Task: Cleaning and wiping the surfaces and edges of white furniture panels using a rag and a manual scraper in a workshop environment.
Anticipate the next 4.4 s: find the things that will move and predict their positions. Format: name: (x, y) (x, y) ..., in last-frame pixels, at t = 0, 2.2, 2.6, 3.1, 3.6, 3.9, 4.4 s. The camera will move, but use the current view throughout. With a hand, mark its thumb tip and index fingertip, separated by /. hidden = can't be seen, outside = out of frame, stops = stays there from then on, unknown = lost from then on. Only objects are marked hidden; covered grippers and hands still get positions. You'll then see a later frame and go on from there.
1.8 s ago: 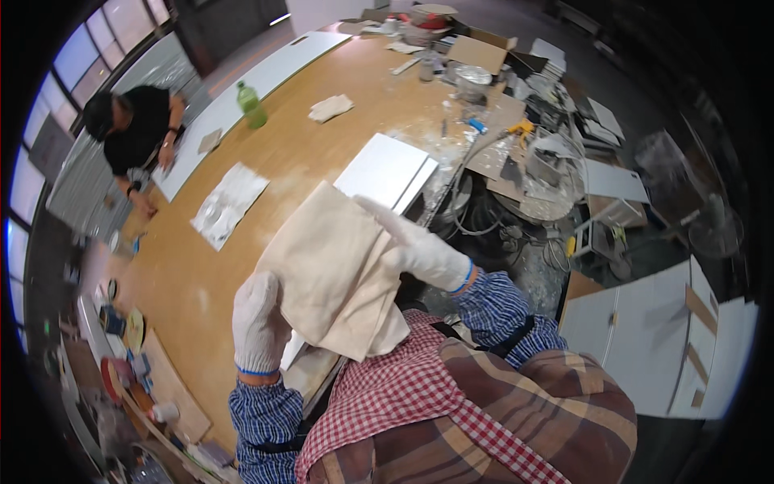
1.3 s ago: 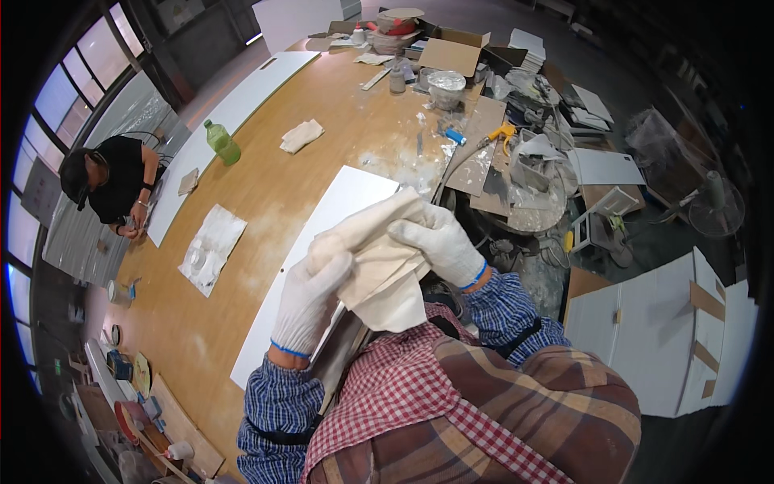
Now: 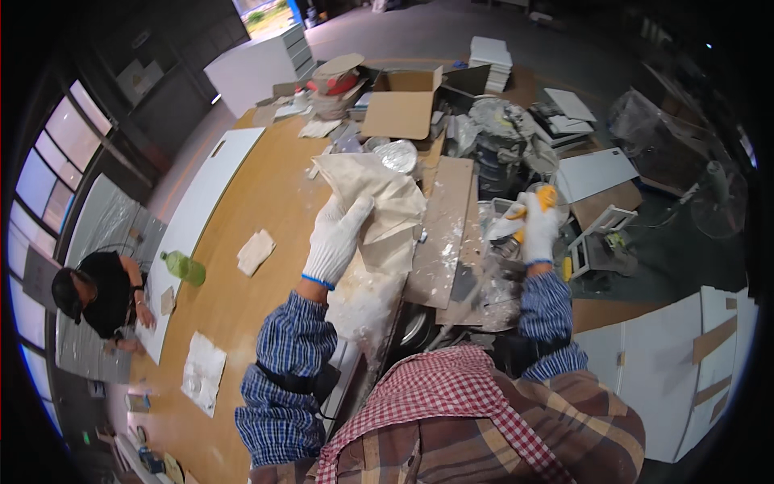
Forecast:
beige wiping rag: (377, 212) (628, 123) (614, 130) (552, 114) (319, 203) (287, 280) (303, 313)
yellow air blow gun with hose: (544, 198) (631, 305) (635, 303) (625, 247) (476, 190) (465, 184) (452, 184)
left hand: (367, 198)/(365, 188) (627, 148)/(631, 156) (605, 130)/(610, 140) (543, 142)/(556, 127) (298, 203)/(304, 196) (252, 278)/(259, 274) (284, 337)/(286, 321)
right hand: (525, 197)/(524, 196) (615, 310)/(619, 293) (607, 311)/(608, 296) (619, 250)/(606, 239) (486, 154)/(480, 170) (460, 176)/(475, 174) (334, 304)/(312, 291)

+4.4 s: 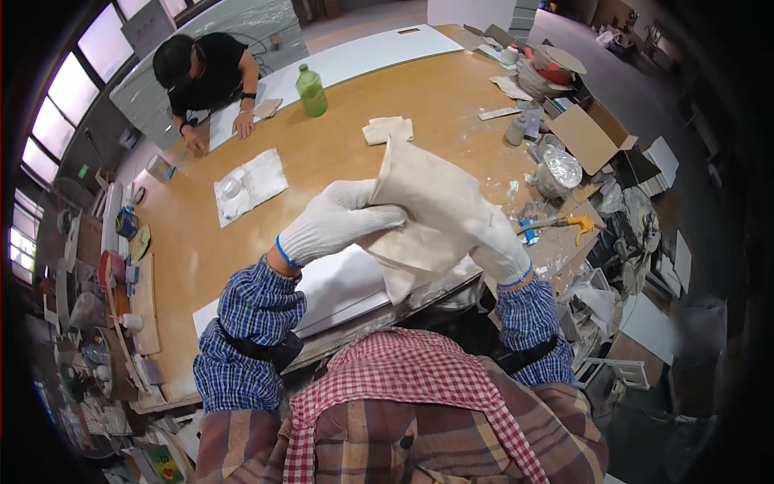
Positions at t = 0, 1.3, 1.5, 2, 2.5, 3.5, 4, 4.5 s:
beige wiping rag: (423, 212) (359, 226) (359, 245) (341, 245) (333, 275) (263, 337) (305, 293) (407, 228)
left hand: (396, 216)/(402, 205) (341, 253)/(343, 249) (342, 234)/(347, 236) (317, 217)/(327, 212) (300, 257)/(314, 235) (241, 303)/(238, 287) (254, 290)/(251, 272) (259, 287)/(258, 273)
right hand: (455, 226)/(440, 201) (380, 202)/(371, 182) (389, 205)/(361, 191) (377, 245)/(367, 206) (362, 281)/(359, 255) (248, 352)/(245, 299) (298, 319)/(293, 296) (371, 241)/(380, 227)

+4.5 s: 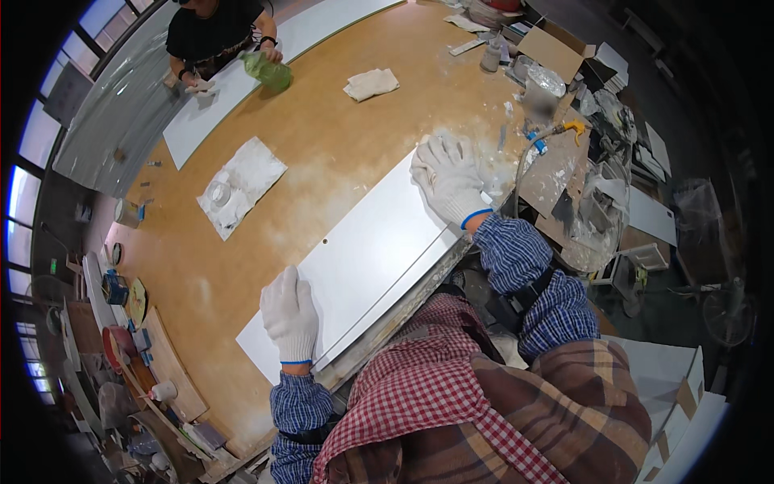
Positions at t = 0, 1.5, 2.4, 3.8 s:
beige wiping rag: (439, 163) (374, 250) (354, 237) (307, 273)
left hand: (300, 286)/(292, 271) (290, 270)/(284, 285) (292, 270)/(289, 286) (303, 351)/(267, 347)
right hand: (406, 189)/(409, 172) (362, 259)/(361, 240) (349, 242)/(348, 228) (312, 303)/(291, 280)

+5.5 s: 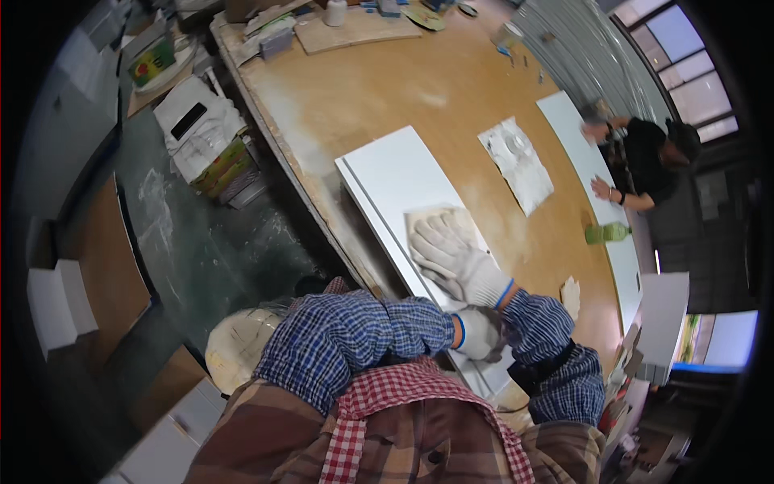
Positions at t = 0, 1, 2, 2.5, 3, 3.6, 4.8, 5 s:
beige wiping rag: (438, 240) (383, 195) (409, 168) (367, 163) (420, 137) (494, 245) (435, 269) (440, 284)
white grooved furniture panel: (441, 254) (441, 254) (443, 258) (436, 283) stops
left hand: (494, 361)/(494, 343) (511, 350)/(516, 341) (502, 369)/(511, 361) (503, 362)/(511, 353) (507, 360)/(516, 351) (452, 349)/(462, 341) (359, 162)/(367, 151) (362, 171)/(377, 148)
right hand: (425, 271)/(410, 245) (358, 228)/(346, 199) (404, 174)/(406, 161) (361, 175)/(365, 164) (389, 164)/(389, 149) (470, 263)/(477, 240) (400, 274)/(417, 252) (398, 279)/(419, 259)

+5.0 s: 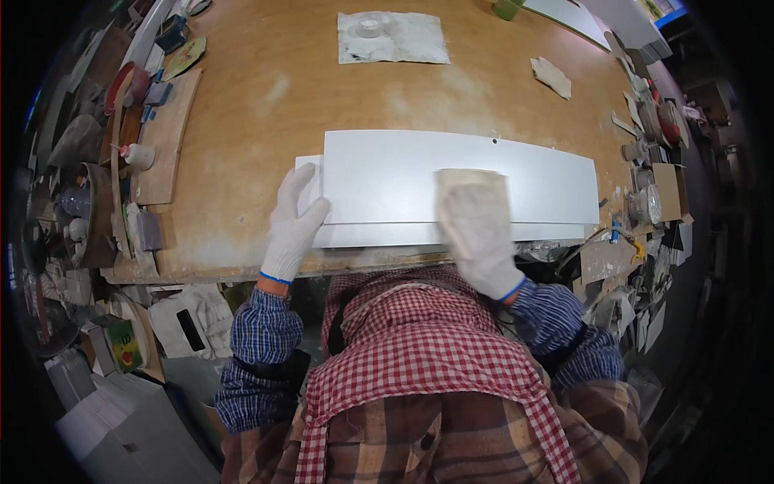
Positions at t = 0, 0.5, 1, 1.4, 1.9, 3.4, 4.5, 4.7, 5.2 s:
beige wiping rag: (472, 203) (572, 196) (469, 150) (581, 214) (589, 244) (541, 195) (531, 177) (585, 183) (580, 209)
white grooved furniture panel: (462, 181) (462, 181) (462, 181) (462, 188) (452, 207) (482, 183) stops
left hand: (323, 203)/(308, 172) (313, 206)/(300, 165) (377, 139)/(368, 120) (378, 181)/(370, 146) (370, 254)/(401, 215) (415, 148)/(407, 142) (411, 141)/(406, 138) stops
right hand: (442, 234)/(438, 206) (537, 206)/(540, 188) (446, 176)/(455, 155) (589, 209)/(583, 201) (604, 245)/(598, 238) (519, 215)/(523, 202) (515, 173)/(521, 173) (567, 165)/(570, 169) (554, 192)/(559, 194)

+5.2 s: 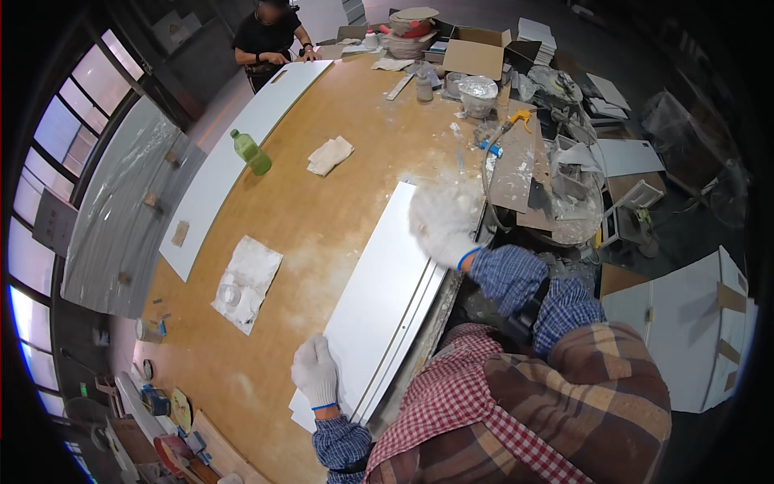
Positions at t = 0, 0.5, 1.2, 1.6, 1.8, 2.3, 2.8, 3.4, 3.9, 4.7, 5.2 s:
beige wiping rag: (438, 208) (410, 217) (370, 343) (389, 257) (348, 333) (446, 178) (371, 301) (355, 365) (337, 414) (331, 343) (352, 410)
left hand: (319, 340)/(317, 339) (319, 340)/(319, 339) (314, 339)/(309, 333) (313, 337)/(306, 326) (310, 339)/(303, 328) (307, 346)/(302, 340) (473, 237)/(432, 222) (454, 215)/(447, 206) (462, 227)/(441, 213) (463, 200)/(453, 191) (452, 203)/(451, 197)
right hand: (412, 232)/(416, 225) (388, 239)/(390, 230) (367, 355)/(368, 346) (378, 277)/(374, 269) (347, 359)/(332, 346) (438, 159)/(436, 152) (390, 300)/(359, 299) (390, 368)/(364, 389) (366, 413)/(347, 427) (356, 356)/(329, 360) (376, 410)/(362, 425)

